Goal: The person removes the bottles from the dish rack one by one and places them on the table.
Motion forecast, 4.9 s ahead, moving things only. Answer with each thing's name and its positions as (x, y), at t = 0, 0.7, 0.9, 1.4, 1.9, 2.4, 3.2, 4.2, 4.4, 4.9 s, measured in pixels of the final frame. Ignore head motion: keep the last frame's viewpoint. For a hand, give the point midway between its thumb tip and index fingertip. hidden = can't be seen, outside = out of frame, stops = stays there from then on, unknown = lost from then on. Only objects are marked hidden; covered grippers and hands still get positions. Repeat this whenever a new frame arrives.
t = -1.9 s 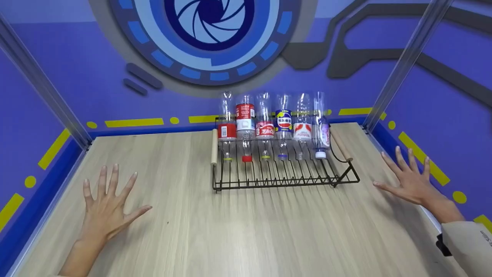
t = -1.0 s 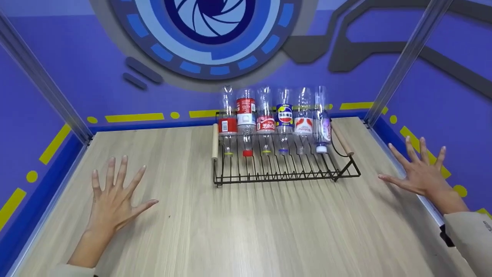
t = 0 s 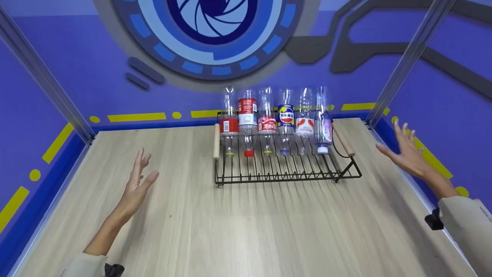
left hand: (154, 164) (175, 172) (182, 167) (204, 166) (221, 166) stops
right hand: (388, 136) (368, 131) (363, 132) (348, 130) (340, 129) (339, 127) (327, 121) (324, 126) stops

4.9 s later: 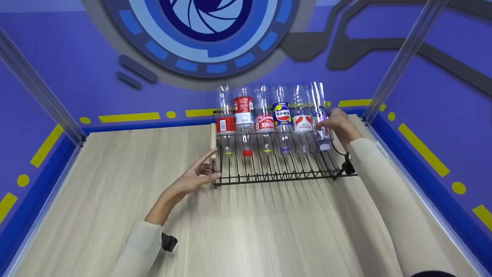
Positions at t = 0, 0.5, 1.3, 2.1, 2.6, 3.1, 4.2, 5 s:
clear bottle with purple label and white cap: (321, 116) (324, 112) (328, 113) (311, 117) (296, 134) (286, 155) (275, 171) (269, 176)
left hand: (221, 165) (221, 164) (221, 164) (221, 164) (221, 164) (220, 163) (246, 173) (252, 182)
right hand: (323, 126) (325, 122) (333, 118) (323, 125) (310, 140) (303, 155) (292, 167) (285, 175)

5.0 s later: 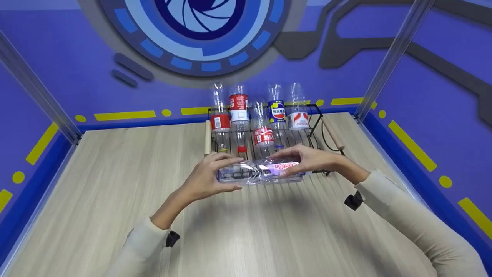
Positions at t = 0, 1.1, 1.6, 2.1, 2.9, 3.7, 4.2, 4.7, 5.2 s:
clear bottle with purple label and white cap: (261, 171) (257, 172) (231, 156) (185, 127) (179, 132) (191, 132) stops
left hand: (245, 177) (239, 182) (214, 170) (181, 152) (187, 149) (198, 150) (199, 150) (197, 149) (190, 151)
right hand: (278, 170) (279, 167) (292, 154) (291, 155) (287, 144) (279, 142) (275, 143) stops

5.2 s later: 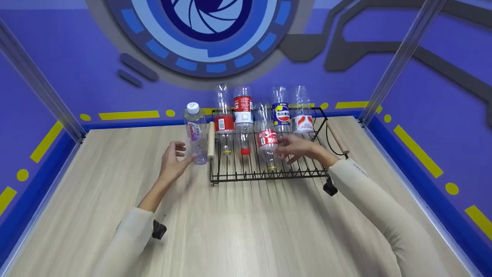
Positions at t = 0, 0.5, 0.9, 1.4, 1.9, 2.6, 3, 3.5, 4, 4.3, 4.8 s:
Coca-Cola bottle with red label and yellow neck ring: (267, 136) (266, 136) (267, 136) (272, 136) (280, 132) (291, 131) (284, 140) (272, 156) (271, 167) (265, 173) (263, 178)
left hand: (194, 152) (212, 166) (216, 170) (216, 170) (216, 170) (216, 169) (216, 170) (216, 170) (221, 161) (239, 176) (247, 184)
right hand: (278, 149) (272, 151) (271, 151) (281, 148) (296, 141) (313, 141) (308, 144) (299, 157) (298, 165) (293, 170) (291, 174)

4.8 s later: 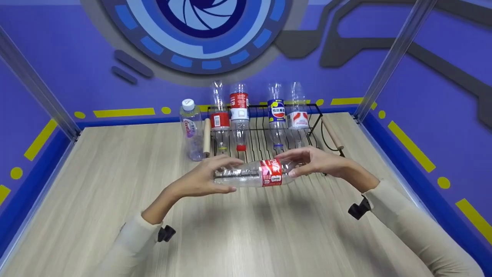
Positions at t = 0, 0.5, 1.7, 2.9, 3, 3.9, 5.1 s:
Coca-Cola bottle with red label and yellow neck ring: (258, 174) (257, 174) (218, 149) (152, 123) (154, 124) (171, 131) (172, 132)
left hand: (242, 179) (241, 181) (203, 163) (165, 144) (167, 145) (180, 148) (172, 150)
right hand: (286, 170) (284, 171) (322, 140) (332, 138) stops

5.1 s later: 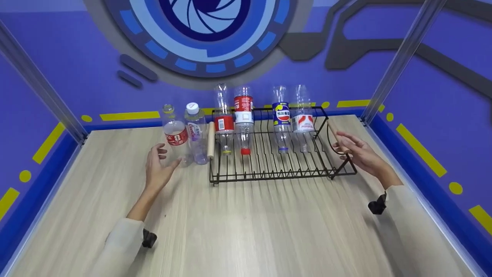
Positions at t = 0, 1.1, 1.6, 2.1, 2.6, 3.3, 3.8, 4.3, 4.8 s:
clear bottle with white and red label: (304, 119) (304, 119) (304, 119) (304, 119) (304, 118) (307, 118) (313, 113) (305, 115) (291, 122)
left hand: (176, 154) (216, 166) stops
right hand: (341, 140) (341, 138) (328, 121) (317, 126) (310, 131) (311, 134) (317, 128) (316, 128) (308, 133)

